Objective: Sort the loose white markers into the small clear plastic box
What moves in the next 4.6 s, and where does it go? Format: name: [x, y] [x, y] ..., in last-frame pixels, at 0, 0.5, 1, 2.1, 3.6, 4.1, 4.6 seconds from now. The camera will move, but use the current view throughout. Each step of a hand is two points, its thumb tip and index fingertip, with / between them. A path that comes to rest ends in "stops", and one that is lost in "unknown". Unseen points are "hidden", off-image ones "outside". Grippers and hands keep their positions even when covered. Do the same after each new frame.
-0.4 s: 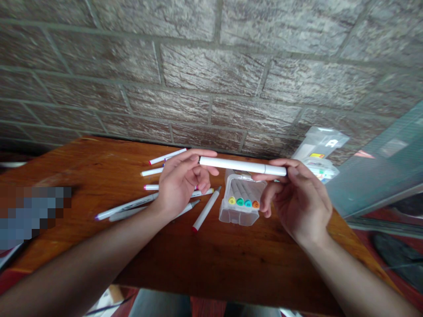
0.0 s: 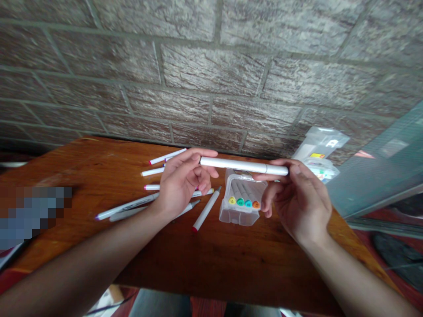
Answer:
left hand: [205, 156]/[216, 155] [215, 159]/[220, 158] [229, 174]/[223, 167] [224, 169]/[219, 165] [223, 168]/[220, 163] [220, 164]/[220, 161] [219, 164]/[220, 160]
right hand: [291, 164]/[273, 164] [283, 165]/[273, 165] [267, 172]/[272, 169] [268, 174]/[271, 173] [267, 173]/[271, 172] [273, 171]/[271, 169] [276, 170]/[271, 167]

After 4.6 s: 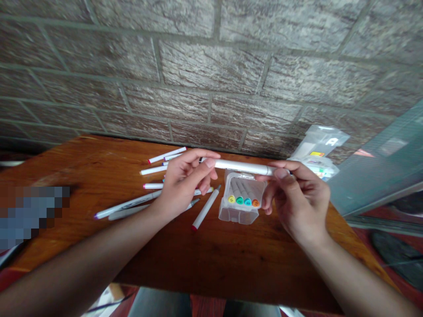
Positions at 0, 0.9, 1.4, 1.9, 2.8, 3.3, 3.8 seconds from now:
left hand: [218, 162]/[220, 158] [212, 157]/[218, 154] [210, 155]/[218, 154] [208, 154]/[217, 154] [202, 153]/[217, 154] [209, 155]/[217, 159] [222, 164]/[221, 159]
right hand: [276, 168]/[271, 165] [283, 165]/[273, 163] [286, 165]/[273, 163] [287, 166]/[274, 162] [294, 164]/[275, 163] [294, 162]/[275, 169] [273, 169]/[271, 165]

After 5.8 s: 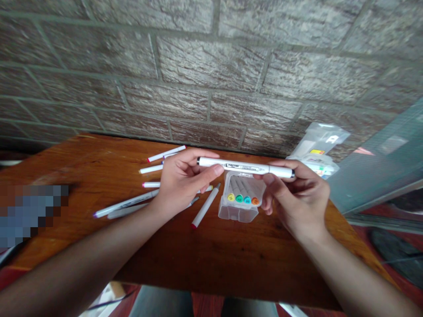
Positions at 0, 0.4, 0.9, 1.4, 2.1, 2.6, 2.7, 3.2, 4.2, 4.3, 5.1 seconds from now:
white marker with black ends: [246, 167] [246, 167] [244, 168] [244, 169] [244, 170] [243, 169] [243, 169] [243, 170] [244, 165] [244, 165] [243, 159]
left hand: [225, 169]/[220, 160] [224, 168]/[220, 159] [223, 167]/[219, 159] [223, 168]/[219, 160] [232, 174]/[219, 164] [221, 163]/[217, 162] [221, 162]/[217, 161] [229, 169]/[217, 164] [216, 159]/[215, 157] [216, 159]/[215, 157] [209, 151]/[215, 148]
right hand: [263, 174]/[269, 167] [264, 174]/[269, 167] [266, 174]/[267, 167] [264, 171]/[268, 168] [262, 172]/[268, 170] [268, 169]/[269, 168] [269, 170]/[268, 167] [262, 171]/[265, 168] [271, 168]/[273, 166] [271, 167]/[273, 164] [282, 160]/[273, 158]

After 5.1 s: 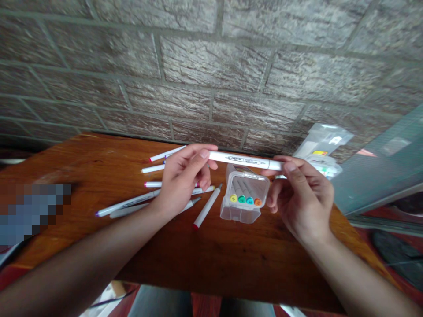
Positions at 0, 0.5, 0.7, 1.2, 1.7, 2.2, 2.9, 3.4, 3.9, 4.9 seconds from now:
white marker with black ends: [246, 160] [246, 160] [246, 160] [247, 160] [244, 160] [236, 150] [258, 110] [262, 134] [269, 129] [245, 111]
left hand: [212, 152]/[218, 149] [210, 149]/[216, 147] [211, 149]/[216, 148] [208, 148]/[216, 149] [210, 150]/[215, 147] [206, 135]/[208, 139] [278, 100]/[282, 71] [268, 137]/[273, 109] [268, 131]/[267, 108] [256, 110]/[249, 97]
right hand: [285, 162]/[276, 160] [288, 162]/[278, 158] [289, 162]/[277, 158] [292, 163]/[278, 159] [288, 162]/[277, 159] [263, 167]/[262, 155] [254, 129]/[247, 130] [258, 125]/[250, 120] [249, 132]/[245, 126] [262, 129]/[258, 124]

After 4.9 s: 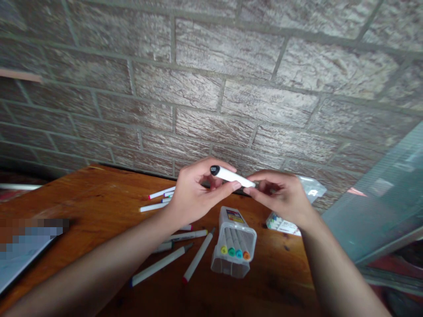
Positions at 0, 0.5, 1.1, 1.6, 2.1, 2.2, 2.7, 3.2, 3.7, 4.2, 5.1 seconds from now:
white marker with black ends: [233, 177] [249, 192] [238, 207] [239, 210] [241, 213] [241, 212] [240, 209] [240, 210] [240, 205] [259, 177] [246, 191]
left hand: [240, 183]/[235, 173] [239, 199]/[238, 195] [240, 199]/[234, 200] [240, 198]/[231, 198] [241, 199]/[229, 198] [241, 198]/[229, 198] [240, 198]/[229, 199] [238, 196]/[228, 198] [237, 193]/[228, 194] [238, 190]/[236, 187] [246, 198]/[250, 189]
right hand: [247, 190]/[244, 183] [252, 196]/[253, 191] [239, 212]/[233, 204] [238, 211]/[234, 208] [239, 214]/[233, 208] [239, 214]/[233, 207] [239, 212]/[236, 207] [239, 214]/[236, 207] [245, 214]/[237, 207] [272, 174]/[278, 164] [239, 184]/[233, 181]

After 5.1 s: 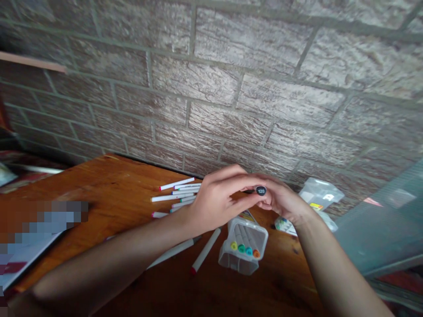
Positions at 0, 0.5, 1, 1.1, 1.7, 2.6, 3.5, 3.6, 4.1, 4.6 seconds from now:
white marker with black ends: [261, 189] [258, 184] [261, 181] [262, 183] [270, 177] [255, 200] [264, 179] [262, 182] [270, 183] [271, 181]
left hand: [262, 196]/[268, 187] [259, 193]/[265, 184] [257, 192]/[265, 183] [257, 193]/[266, 183] [239, 180]/[243, 180] [241, 183]/[237, 185] [263, 189]/[261, 176] [264, 191]/[265, 178] [261, 195]/[271, 185] [257, 191]/[264, 184]
right hand: [252, 182]/[246, 179] [262, 175]/[254, 172] [269, 171]/[264, 172] [266, 173]/[261, 174] [285, 178]/[286, 171] [269, 219]/[266, 197] [282, 178]/[278, 175] [276, 180]/[271, 176] [284, 179]/[281, 174] [290, 181]/[287, 172]

